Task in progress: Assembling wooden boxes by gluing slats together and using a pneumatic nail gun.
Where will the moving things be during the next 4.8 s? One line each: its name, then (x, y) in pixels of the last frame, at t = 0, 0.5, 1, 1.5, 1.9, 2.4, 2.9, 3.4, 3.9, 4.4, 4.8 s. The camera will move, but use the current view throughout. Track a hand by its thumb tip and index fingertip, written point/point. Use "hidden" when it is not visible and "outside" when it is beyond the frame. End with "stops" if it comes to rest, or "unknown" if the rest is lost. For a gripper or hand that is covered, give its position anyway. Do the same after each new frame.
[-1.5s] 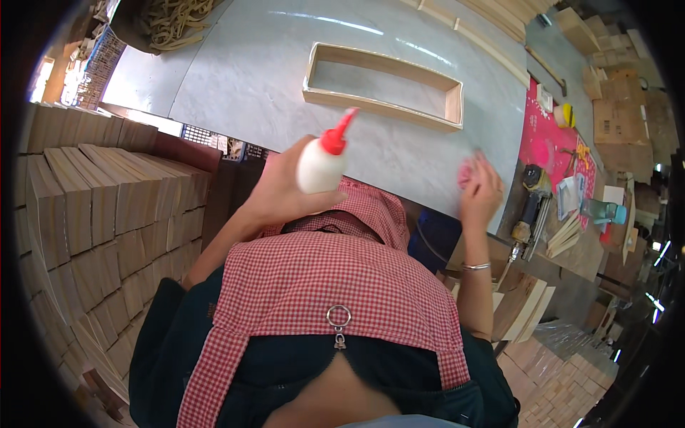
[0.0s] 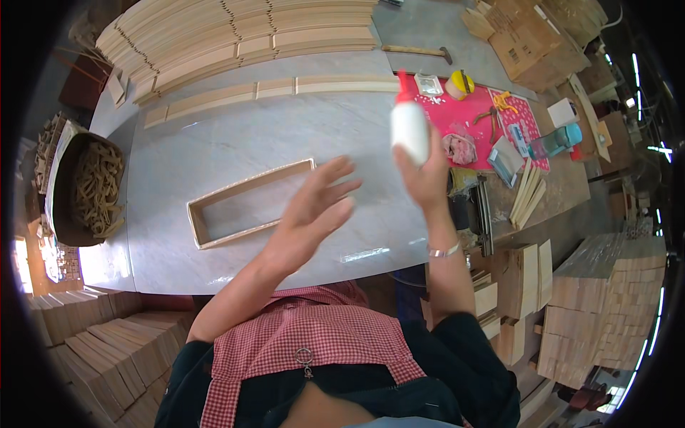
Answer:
white glue bottle with red nozzle: (409, 128) (442, 114) stops
thin rectangular wooden panel: hidden hidden (482, 302) (480, 304) (540, 292) (251, 220) (257, 213) (258, 213) (261, 211) (276, 209) (276, 210)
rectangular wooden box frame: (255, 203) (255, 203) (255, 203) (255, 203) (264, 198) (270, 231) (266, 236) (262, 238) (262, 239) (280, 237) (277, 240)
left hand: (339, 200)/(342, 161) (147, 253)/(158, 238) (169, 216)/(186, 206) (174, 227)/(185, 212) (225, 239)/(196, 191) (233, 246)/(209, 204) (223, 244)/(217, 233) (218, 244)/(213, 234) (217, 244)/(212, 235) (213, 245)/(210, 237) (211, 248)/(207, 239)
right hand: (398, 148)/(420, 120) (437, 119)/(451, 114) (500, 278)/(510, 281) (463, 301)/(470, 316) (518, 297)/(531, 298) (323, 239)/(285, 183) (315, 224)/(277, 178) (315, 226)/(279, 185) (312, 217)/(282, 186) (363, 230)/(363, 226) (360, 229)/(363, 234)

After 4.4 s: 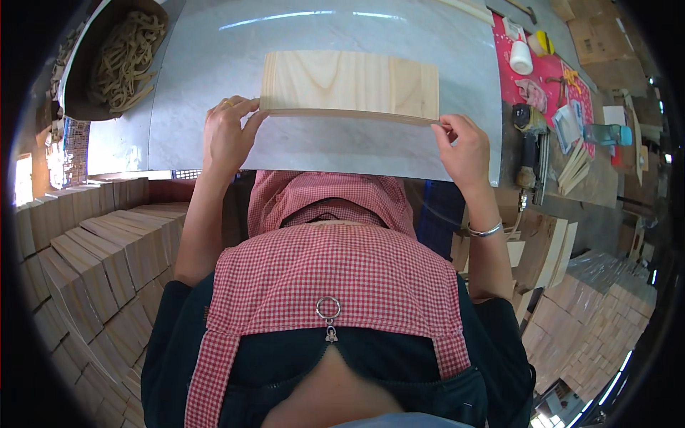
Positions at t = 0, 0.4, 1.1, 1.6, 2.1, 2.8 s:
thin rectangular wooden panel: (350, 85) (349, 86) (350, 85) (338, 87) stops
left hand: (261, 114)/(257, 106) (257, 117)/(254, 107) (265, 112)/(259, 92) (402, 123)/(398, 90) (402, 122)/(394, 92) (394, 122)/(394, 95)
right hand: (441, 129)/(443, 124) (438, 127)/(441, 132) (487, 136)/(493, 124) (430, 82)/(432, 79) (425, 81)/(428, 83) (420, 83)/(425, 83)

